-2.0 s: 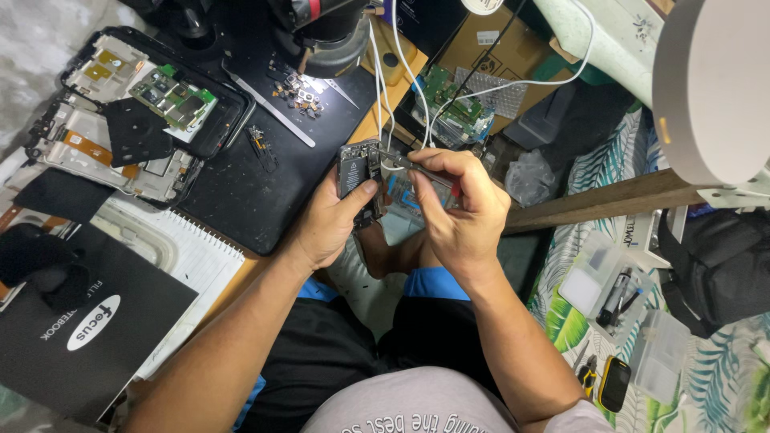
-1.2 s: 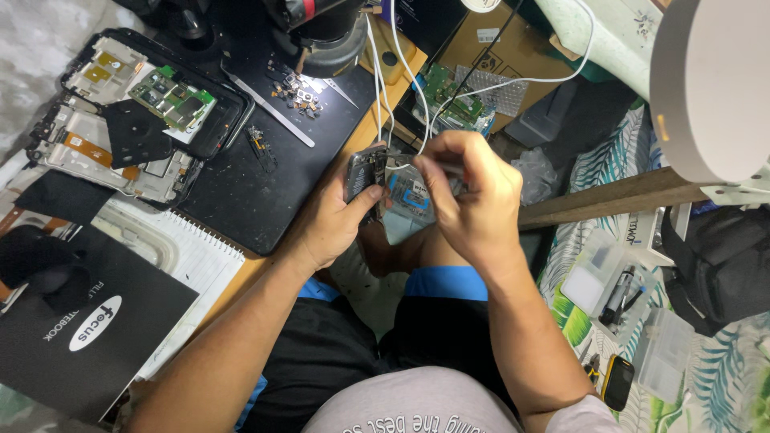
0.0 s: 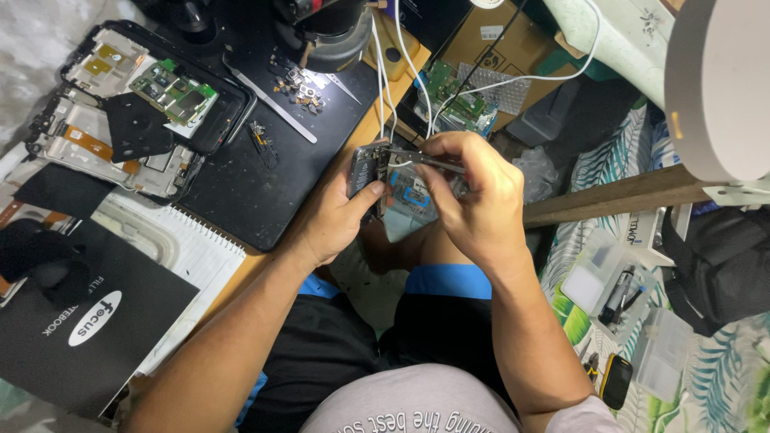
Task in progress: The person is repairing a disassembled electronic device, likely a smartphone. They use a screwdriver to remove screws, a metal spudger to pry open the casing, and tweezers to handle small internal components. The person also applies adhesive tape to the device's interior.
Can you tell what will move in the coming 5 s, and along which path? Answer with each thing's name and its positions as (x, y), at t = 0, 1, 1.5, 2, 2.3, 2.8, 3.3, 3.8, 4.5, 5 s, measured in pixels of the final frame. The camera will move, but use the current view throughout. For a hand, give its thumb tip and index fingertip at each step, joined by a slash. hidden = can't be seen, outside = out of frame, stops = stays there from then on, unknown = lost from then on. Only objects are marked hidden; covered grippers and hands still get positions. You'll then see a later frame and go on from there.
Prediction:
opened gray smartphone housing: (367, 176) (364, 177) (354, 177) (358, 172) (359, 175) (359, 177) (361, 178) (350, 177) (340, 178) (360, 177)
precision screwdriver with red cap: (430, 160) (416, 179) (408, 193) (411, 196) (411, 200) (410, 202) (410, 205) (427, 203) (428, 196) (444, 192)
narrow phone logic board: (383, 168) (380, 170) (370, 168) (374, 166) (377, 168) (377, 169) (377, 173) (391, 179) (395, 181) (421, 168)
left hand: (384, 185)/(388, 148) (383, 184)/(384, 145) (371, 182)/(375, 168) (375, 177)/(375, 158) (369, 174)/(374, 163) (372, 175)/(376, 155) (378, 174)/(377, 145) (372, 178)/(361, 136) (349, 165)/(362, 153) (350, 160)/(367, 149)
right hand: (421, 166)/(432, 150) (418, 188)/(422, 169) (370, 200)/(386, 192) (372, 204)/(382, 202) (373, 204)/(386, 199) (372, 206)/(383, 204) (373, 210)/(383, 206) (389, 204)/(401, 207) (394, 194)/(394, 194) (420, 186)/(424, 186)

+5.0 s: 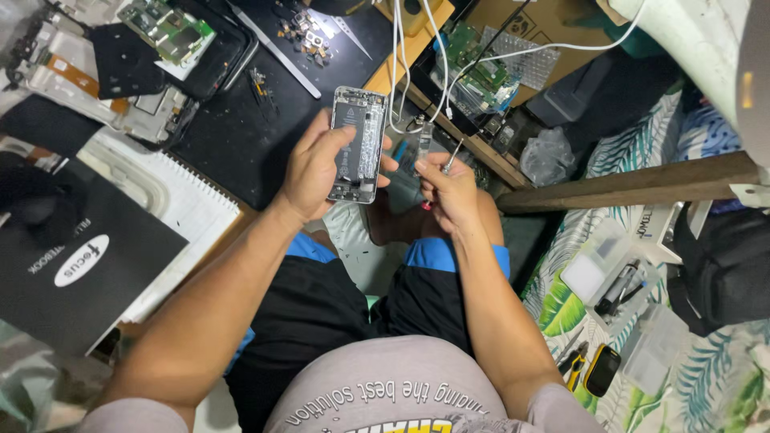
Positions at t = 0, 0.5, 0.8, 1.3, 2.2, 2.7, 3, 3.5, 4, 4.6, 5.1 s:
opened gray smartphone housing: (356, 144) (369, 160) (360, 183) (335, 202) (314, 252) (307, 261) (306, 263) (295, 255) (309, 251) stops
precision screwdriver with red cap: (444, 171) (434, 174) (438, 170) (437, 169) (383, 212) (364, 239) (361, 239) (366, 235) (530, 175) (466, 231) (463, 233)
narrow phone logic board: (422, 144) (411, 149) (416, 149) (413, 151) (344, 205) (318, 247) (317, 248) (319, 241) (487, 164) (447, 212) (445, 214)
left hand: (347, 125)/(365, 116) (365, 144)/(376, 138) (357, 171)/(367, 175) (344, 205)/(380, 196) (315, 253)/(322, 230) (313, 260)/(322, 242) (311, 264)/(320, 243) (310, 256)/(306, 231) (323, 255)/(324, 236) stops
right hand: (420, 163)/(424, 163) (410, 170)/(415, 171) (413, 168)/(419, 167) (412, 168)/(417, 170) (357, 219)/(359, 215) (339, 244)/(339, 234) (335, 248)/(339, 229) (339, 241)/(340, 233) (503, 166)/(503, 164) (451, 219)/(449, 219) (451, 223)/(450, 223)

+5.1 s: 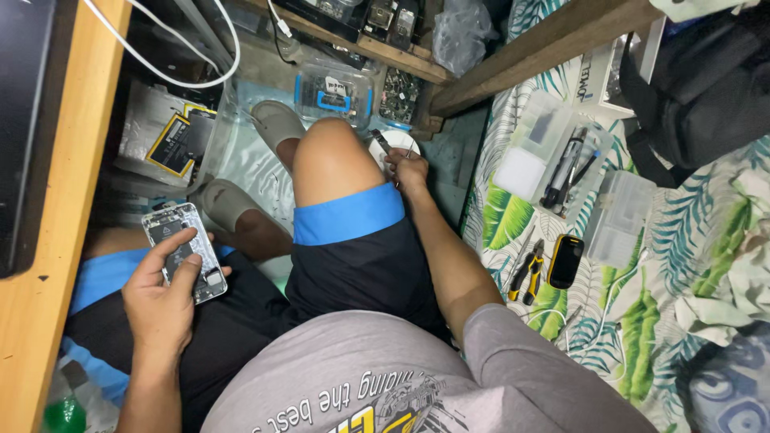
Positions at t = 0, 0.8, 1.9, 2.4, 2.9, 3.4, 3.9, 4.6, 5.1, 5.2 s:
opened gray smartphone housing: (184, 254) (199, 263) (177, 225) (159, 236) (161, 236) (145, 241) (153, 239) (158, 238) (165, 233) (180, 230)
precision screwdriver with red cap: (407, 156) outside (211, 206) (197, 218) (200, 215) (207, 224) (204, 247) (215, 232) (221, 227) (230, 225)
left hand: (198, 254)/(195, 230) (203, 254)/(201, 231) (168, 232)/(155, 192) (119, 235)/(136, 196) (125, 236)/(143, 198) (93, 238)/(142, 207) (107, 235)/(156, 207) (108, 232)/(159, 208) (116, 227)/(166, 206) (130, 222)/(172, 201)
right hand: (391, 151)/(390, 150) outside (191, 225)/(180, 207) (165, 245)/(160, 220) (169, 240)/(162, 218) (212, 238)/(190, 212) (195, 254)/(194, 242) (213, 239)/(214, 236) (220, 233)/(221, 231) (219, 236)/(220, 230)

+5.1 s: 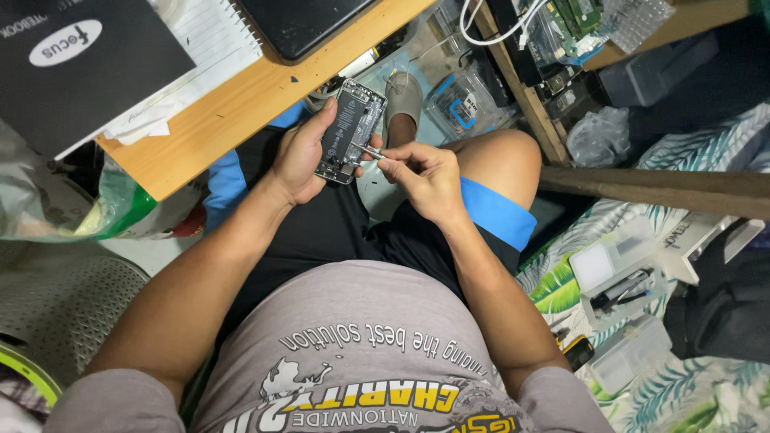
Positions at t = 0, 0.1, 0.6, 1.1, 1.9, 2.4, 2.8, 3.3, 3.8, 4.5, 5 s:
opened gray smartphone housing: (350, 131) (354, 137) (328, 117) (323, 138) (336, 147) (318, 141) (318, 141) (366, 96) (367, 112) (375, 118) (375, 118)
precision screwdriver with red cap: (385, 158) (398, 162) (527, 237) (557, 341) hidden hidden hidden hidden hidden hidden hidden
small needle-tip bottle with yellow band: hidden hidden hidden hidden hidden outside (737, 27) (553, 141) (395, 141) stops
left hand: (327, 100)/(366, 112) (332, 103)/(365, 111) (334, 128)/(331, 101) (331, 140)/(329, 136) (342, 150)/(349, 136) (319, 142)/(322, 137) (319, 142)/(327, 134) (365, 120)/(369, 86) (366, 140)/(375, 103) (373, 148)/(384, 114) (375, 150)/(387, 115)
right hand: (382, 162)/(381, 160) (384, 164)/(386, 160) (526, 245)/(528, 228) (553, 344)/(558, 351) (599, 300)/(603, 310) unknown

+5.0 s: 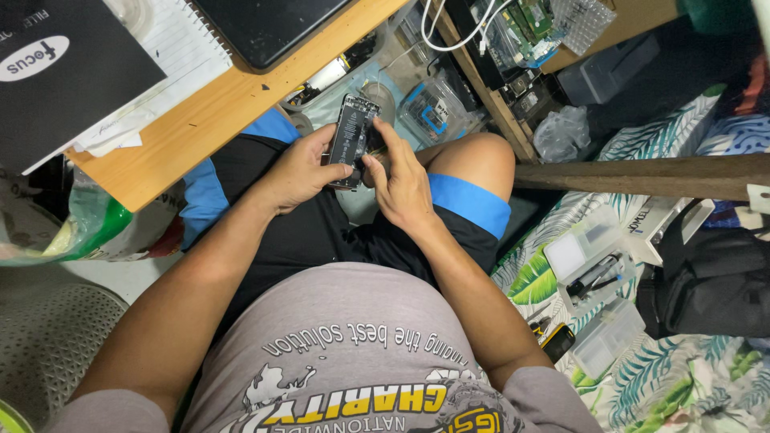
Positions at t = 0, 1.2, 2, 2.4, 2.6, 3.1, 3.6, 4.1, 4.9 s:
opened gray smartphone housing: (351, 141) (347, 130) (347, 127) (345, 123) (348, 124) (348, 124) (347, 124) (361, 144) (369, 151)
small needle-tip bottle with yellow band: (374, 162) (376, 164) hidden hidden hidden (371, 165) (376, 163) (389, 154) (393, 157)
left hand: (353, 171)/(363, 137) (349, 161)/(356, 128) (347, 159)/(355, 125) (344, 158)/(351, 118) (345, 159)/(352, 119) (346, 160)/(353, 121) (345, 163)/(353, 122) (352, 181)/(370, 138) (357, 186)/(376, 140)
right hand: (367, 159)/(378, 117) (361, 166)/(372, 123) (359, 169)/(368, 127) (355, 176)/(363, 131) (355, 176)/(362, 133) (357, 170)/(368, 130) (363, 167)/(375, 125) (378, 154)/(396, 110) (379, 153)/(397, 114)

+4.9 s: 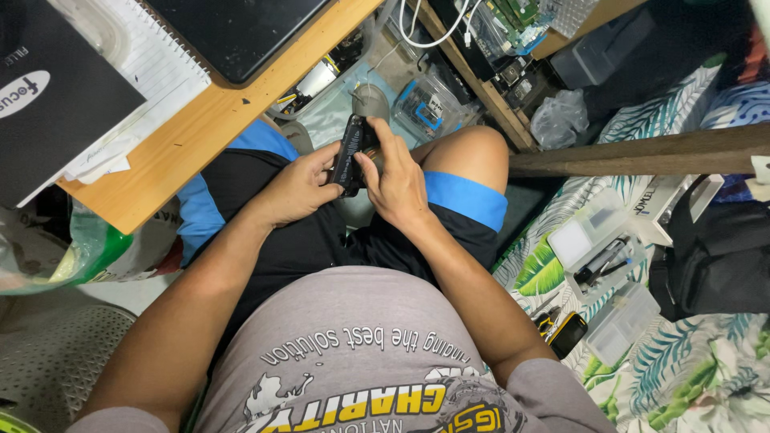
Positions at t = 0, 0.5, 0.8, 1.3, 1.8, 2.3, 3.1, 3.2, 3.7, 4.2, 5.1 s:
opened gray smartphone housing: (350, 155) (345, 149) (340, 137) (343, 136) (343, 135) (336, 122) (335, 132) (341, 133) (353, 139) stops
left hand: (341, 192)/(357, 144) (340, 184)/(353, 143) (337, 173)/(344, 129) (338, 173)/(344, 129) (338, 174)/(342, 126) (335, 159)/(337, 115) (334, 144)/(332, 126) (333, 145)/(335, 129) (347, 157)/(352, 132) (349, 157)/(360, 149) (352, 161)/(358, 162)
right hand: (359, 157)/(372, 117) (360, 156)/(376, 112) (355, 167)/(365, 122) (354, 168)/(364, 126) (353, 169)/(361, 128) (374, 158)/(393, 115) (352, 178)/(364, 134) (353, 174)/(366, 130) (368, 160)/(385, 118) (367, 160)/(381, 118) (359, 166)/(371, 126)

